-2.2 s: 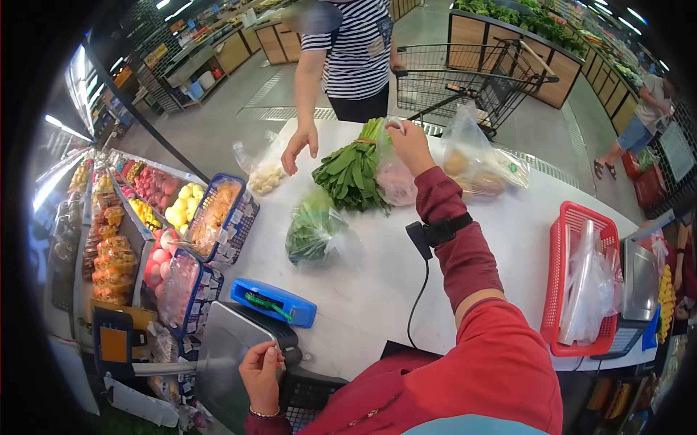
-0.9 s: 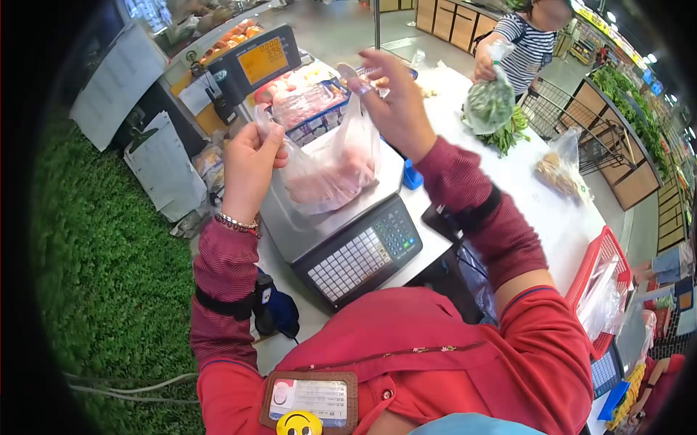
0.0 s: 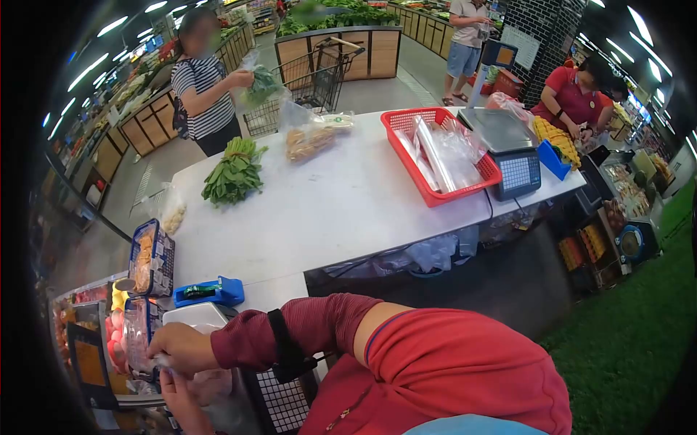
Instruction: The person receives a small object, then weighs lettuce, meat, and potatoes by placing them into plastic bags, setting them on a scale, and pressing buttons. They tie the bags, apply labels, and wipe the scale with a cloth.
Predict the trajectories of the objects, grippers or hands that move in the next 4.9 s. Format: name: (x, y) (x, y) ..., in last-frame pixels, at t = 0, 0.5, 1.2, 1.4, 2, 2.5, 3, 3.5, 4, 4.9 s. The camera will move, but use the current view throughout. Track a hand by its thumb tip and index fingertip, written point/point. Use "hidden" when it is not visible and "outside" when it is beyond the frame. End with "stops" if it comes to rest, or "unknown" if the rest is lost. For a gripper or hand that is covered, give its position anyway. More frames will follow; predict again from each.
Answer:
clear bag of pink meat: (211, 385) (208, 388) (200, 378) (197, 374) (193, 373) (190, 378) (198, 392) (200, 397) (201, 384) (201, 384)
green tape strip: hidden hidden hidden hidden (213, 279) (216, 279) (158, 375) (159, 379) (169, 385) (169, 385)
left hand: (174, 371)/(173, 360) (166, 394)/(166, 388) (165, 373)/(177, 370) (172, 369)/(176, 366) (163, 376)/(169, 373) (156, 377)/(157, 374) (147, 380)/(153, 374) (148, 380)/(156, 375) (176, 409)/(171, 404) (267, 407)/(267, 402)
right hand: (162, 360)/(157, 354) (167, 383)/(177, 389) (149, 363)/(160, 371) (148, 345)/(151, 351) (219, 276)/(222, 274) (216, 273)/(218, 271) (161, 380)/(155, 373) (161, 385)/(159, 380) (236, 334)/(226, 318) (275, 348)/(263, 326)

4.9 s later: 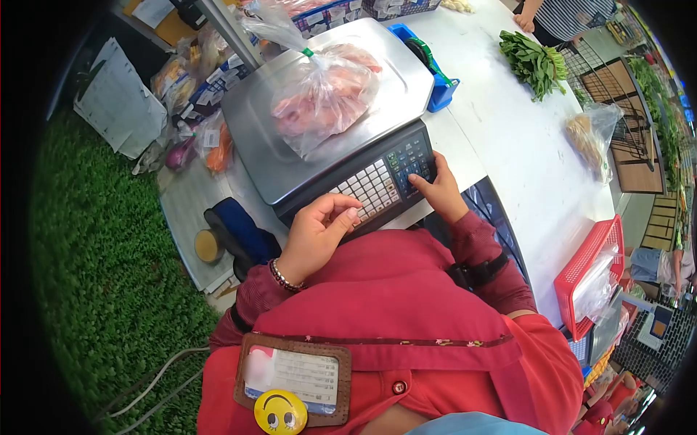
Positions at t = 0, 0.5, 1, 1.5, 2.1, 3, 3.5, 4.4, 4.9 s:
clear bag of pink meat: (325, 100) (325, 100) (325, 100) (325, 100) (325, 100) (487, 58) (482, 63) stops
clear bag of potatoes: (588, 139) (588, 139) (588, 139) (588, 139) (588, 139) (588, 139) (588, 139) (568, 98) (328, 66)
gray and blue cloth: (242, 233) (242, 233) (242, 233) (244, 243) (247, 248) (369, 56) (334, 81) (279, 199) (244, 244)
white barcode label: hidden hidden hidden (430, 114) (356, 65) (356, 65) (356, 65) hidden hidden
left hand: (353, 212)/(358, 206) (358, 219)/(363, 215) (252, 212)/(247, 205) (238, 240)/(209, 243) (225, 249)/(229, 238) (424, 90)/(428, 67) (363, 94)/(344, 72) (267, 158)/(245, 150) (221, 237)/(206, 232)
right hand: (411, 178)/(426, 152) (427, 179)/(427, 159) (427, 121)/(428, 108) (428, 114)/(431, 108) (375, 45)/(397, 28) (501, 24)/(498, 30) (603, 108)/(615, 124) (614, 68)/(599, 67) outside/(330, 11)

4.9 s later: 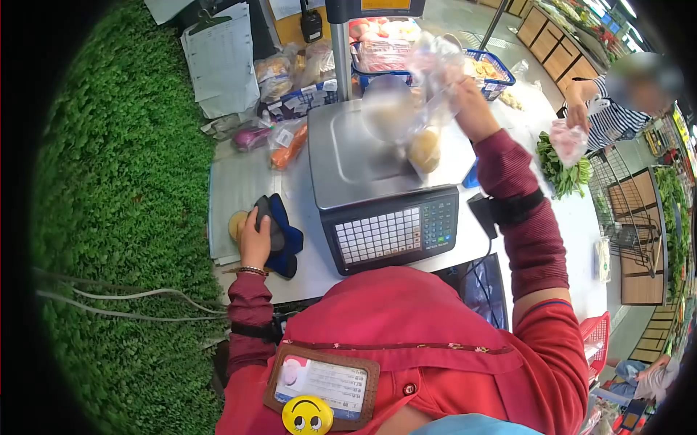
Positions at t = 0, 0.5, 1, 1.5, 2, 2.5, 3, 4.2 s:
clear bag of potatoes: (408, 122) (392, 147) (392, 147) (392, 147) (388, 140) (397, 137) (392, 131) (420, 147)
left hand: (263, 217)/(251, 208) (369, 205)/(351, 162) (338, 226)/(329, 201) (341, 225)/(338, 207) (360, 146)/(350, 137) (421, 146)/(412, 103) (433, 161)/(436, 150) (419, 132)/(428, 152)
right hand: (442, 69)/(428, 85) (462, 204)/(476, 186) (437, 238)/(452, 219) (446, 238)/(450, 219) (392, 165)/(407, 104) (400, 128)/(400, 106) (447, 163)/(442, 131) (450, 140)/(458, 139)

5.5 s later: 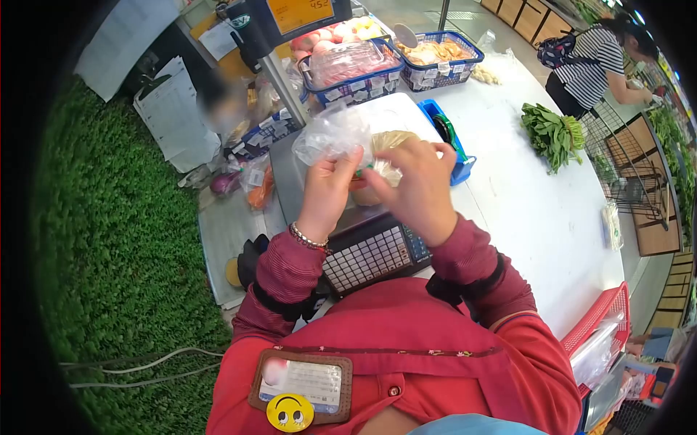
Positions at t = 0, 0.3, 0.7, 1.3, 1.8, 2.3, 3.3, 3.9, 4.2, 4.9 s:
clear bag of potatoes: (376, 163) (368, 167) (368, 172) (480, 173) (596, 172) (580, 176) (596, 186) stops
large clear bag of packaged snacks: hidden hidden hidden hidden hidden hidden (650, 292) (650, 292) (650, 292) (651, 255)
roll of clear plastic bags: (591, 346) (591, 346) (591, 346) (591, 346) (591, 346) (593, 345) (595, 343) (610, 336) hidden hidden
left hand: (356, 148)/(366, 147) (351, 153)/(351, 156) (356, 168)/(361, 157) (308, 179)/(306, 166) (263, 233)/(261, 231) (265, 253)/(261, 252) (259, 195)/(257, 188) (307, 179)/(309, 167) (323, 173)/(323, 160) (468, 159)/(471, 153)
right hand: (373, 173)/(386, 152) (370, 182)/(375, 175) (377, 171)/(379, 160) (509, 120)/(495, 141) (612, 168)/(604, 173) (577, 190)/(579, 191) (565, 352)/(570, 352) (609, 340)/(609, 344) (640, 301)/(638, 323) (668, 262)/(664, 257)

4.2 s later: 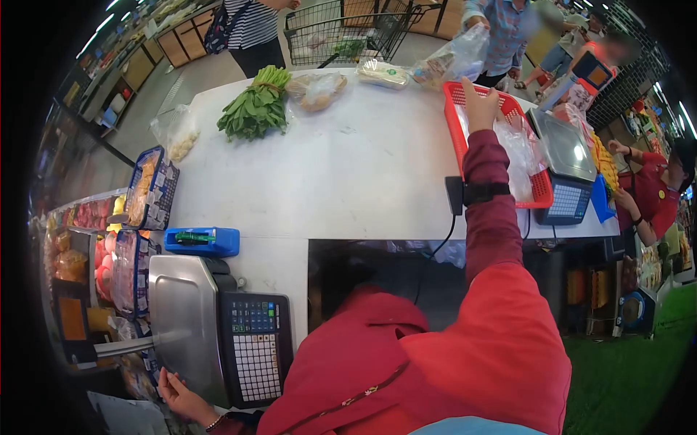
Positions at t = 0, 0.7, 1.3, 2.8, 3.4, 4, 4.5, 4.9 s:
large clear bag of packaged snacks: (449, 63) (416, 42) (156, 236) (146, 364) (146, 322) (130, 299) (153, 363) (149, 335)
left hand: (168, 375)/(162, 368) (182, 267)/(181, 258) (159, 300)/(171, 261) (107, 380)/(102, 362) (123, 325)/(113, 322) (88, 343)/(84, 328) (97, 339)/(92, 330) (100, 345)/(110, 346)
right hand: (461, 78)/(493, 88) (444, 18)/(439, 22) (141, 76)/(117, 105) (94, 348)/(89, 342) (136, 393)/(114, 385) (146, 308)/(113, 255) (198, 230)/(206, 225) (219, 238)/(225, 237)

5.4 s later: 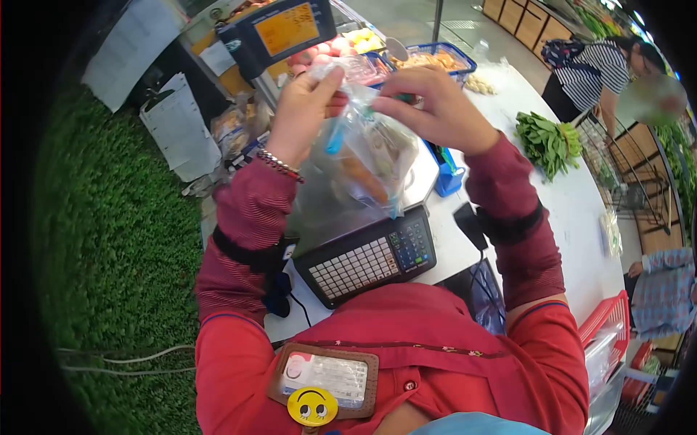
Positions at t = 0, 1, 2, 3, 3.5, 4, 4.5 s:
large clear bag of packaged snacks: (365, 158) (330, 180) (327, 188) (327, 188) (327, 188) (335, 179) (522, 236)
green tape strip: (401, 99) (308, 120) (263, 213) hidden hidden hidden hidden
white barcode label: hidden hidden hidden hidden hidden (441, 196) (526, 216)
left hand: (337, 70)/(346, 80) (277, 102)/(292, 101) (241, 219)/(250, 214) (251, 240)/(257, 235) (258, 231)/(269, 221) (245, 177)/(266, 175) (522, 172)/(516, 207)
right hand: (387, 105)/(391, 99) (309, 116)/(314, 105) (414, 252)/(426, 240) (429, 236)/(427, 231) unknown

